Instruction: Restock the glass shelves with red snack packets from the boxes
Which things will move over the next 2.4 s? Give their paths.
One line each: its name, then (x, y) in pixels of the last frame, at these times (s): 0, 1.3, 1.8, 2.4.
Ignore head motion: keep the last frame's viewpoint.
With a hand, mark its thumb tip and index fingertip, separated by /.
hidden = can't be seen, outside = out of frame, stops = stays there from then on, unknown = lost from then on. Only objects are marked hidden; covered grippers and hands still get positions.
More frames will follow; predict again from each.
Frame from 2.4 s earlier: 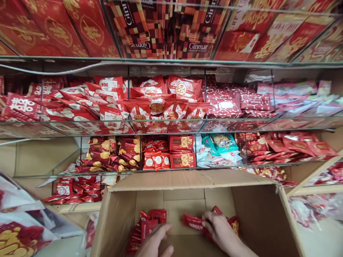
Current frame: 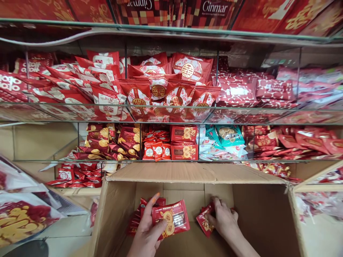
red snack packet: (171, 219) (167, 212) (166, 216) (175, 219)
red snack packet: (206, 220) (201, 209) (197, 210) (185, 239)
left hand: (168, 217)/(156, 196) (155, 206)/(158, 195) (155, 212)/(159, 198) (175, 224)/(178, 215)
right hand: (211, 214)/(213, 199) (213, 205)/(213, 206) (208, 203)/(206, 197) (189, 214)/(188, 212)

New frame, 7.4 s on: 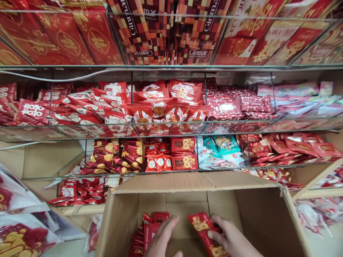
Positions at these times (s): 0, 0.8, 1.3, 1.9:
red snack packet: (206, 232) (202, 253) (186, 254) (193, 229)
red snack packets: hidden (179, 229) (180, 211) (180, 218)
left hand: (180, 253)/(178, 219) (174, 218)/(173, 218) (181, 222)/(178, 218) (182, 226)/(180, 216)
right hand: (209, 230)/(210, 233) (198, 225)/(203, 228) (191, 235)/(190, 233) (199, 221)/(196, 218)

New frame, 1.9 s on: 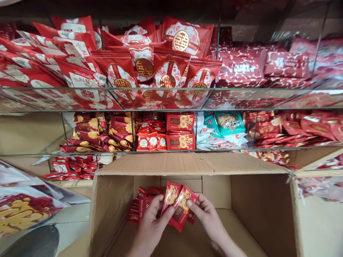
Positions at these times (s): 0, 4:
red snack packet: (183, 207) (181, 223)
left hand: (172, 205)/(171, 195) (185, 211)/(199, 193)
right hand: (190, 200)/(188, 197) (187, 213)/(183, 208)

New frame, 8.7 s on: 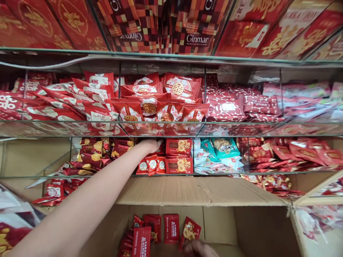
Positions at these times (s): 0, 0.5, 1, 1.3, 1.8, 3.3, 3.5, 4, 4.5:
red snack packet: (190, 233) (180, 245) outside (145, 235) (153, 233) (158, 234) (158, 235) (158, 235) (153, 236)
red snack packet: (171, 228) (171, 228) (171, 228) (171, 228) (169, 226) (180, 233) (181, 234) (176, 237) (174, 238)

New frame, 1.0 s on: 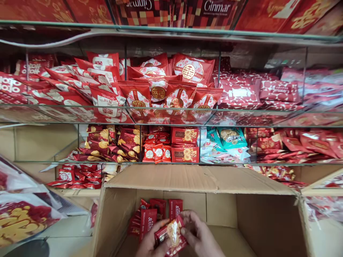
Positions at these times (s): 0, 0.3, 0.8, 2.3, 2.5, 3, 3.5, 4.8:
red snack packet: (171, 237) (151, 216) (159, 215) (164, 216) (164, 216) (164, 216) (159, 217) (164, 220)
red snack packet: (176, 208) (176, 211) (175, 209) (185, 215) (185, 216) (181, 219) (178, 219) (177, 223)
right hand: (184, 225)/(182, 215) (183, 213)/(177, 198) (186, 221)/(179, 215) (191, 210)/(190, 210) (192, 210)/(189, 210) (187, 213)/(186, 214) (183, 217)/(182, 217) (182, 219)/(180, 218)

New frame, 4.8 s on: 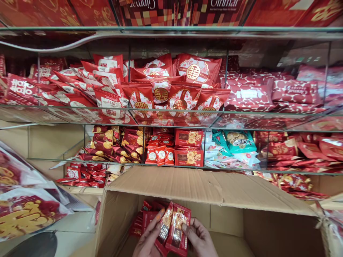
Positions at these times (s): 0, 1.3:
left hand: (160, 226)/(160, 210) (155, 217)/(157, 202)

